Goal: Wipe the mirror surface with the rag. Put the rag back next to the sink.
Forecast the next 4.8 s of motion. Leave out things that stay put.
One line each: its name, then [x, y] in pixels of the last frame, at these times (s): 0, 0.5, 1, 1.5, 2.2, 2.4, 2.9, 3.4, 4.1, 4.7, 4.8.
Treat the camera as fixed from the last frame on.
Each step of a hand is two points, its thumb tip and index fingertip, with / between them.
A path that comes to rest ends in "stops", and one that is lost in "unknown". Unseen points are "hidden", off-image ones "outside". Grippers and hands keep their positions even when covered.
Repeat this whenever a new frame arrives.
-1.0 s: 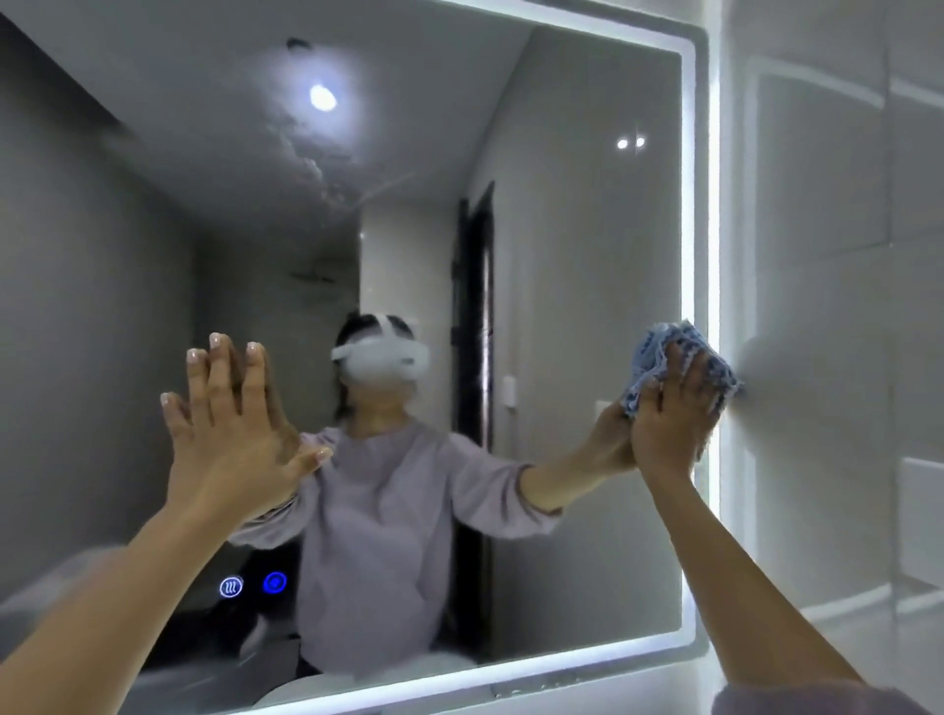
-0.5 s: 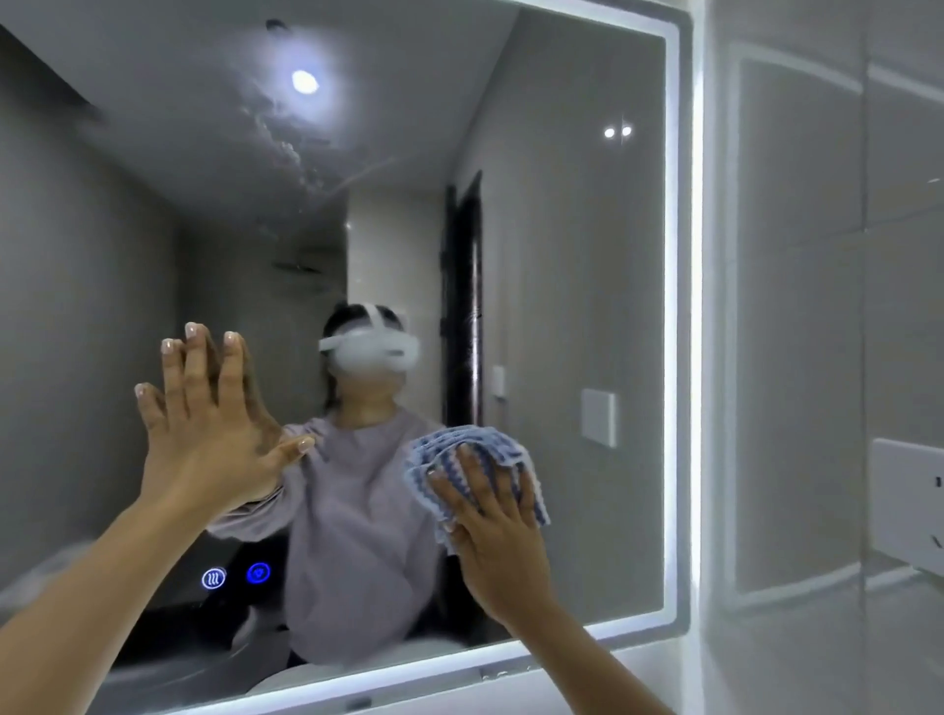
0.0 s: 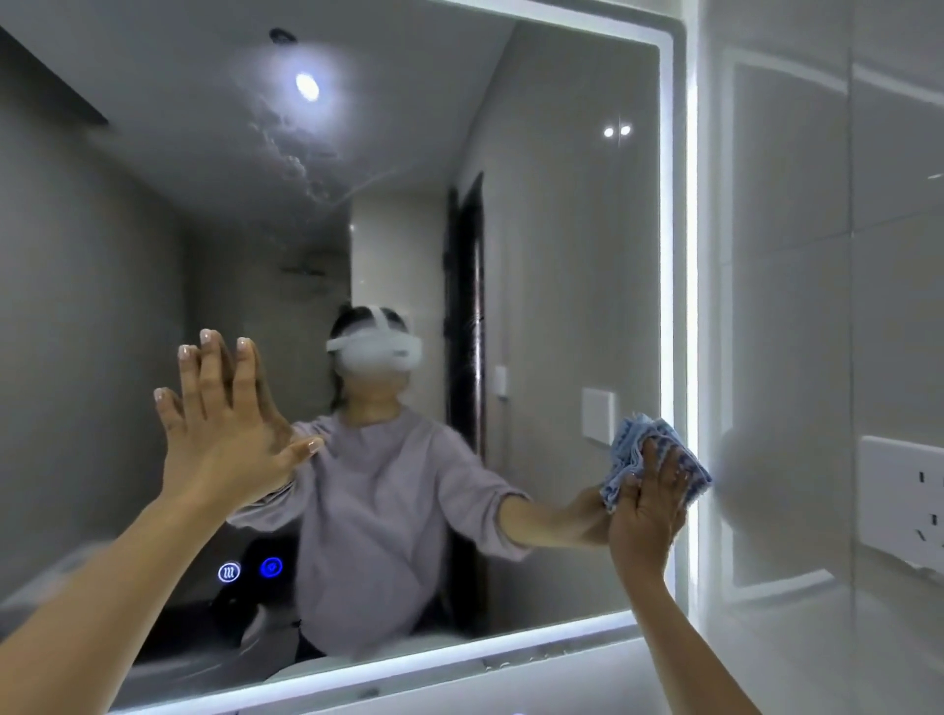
blue and white striped rag: [655, 461] [643, 604] outside hidden hidden hidden hidden outside outside outside outside
left hand: [323, 436]/[238, 340] [458, 658]/[425, 586] unknown
right hand: [644, 477]/[669, 451] [675, 573]/[628, 558] unknown

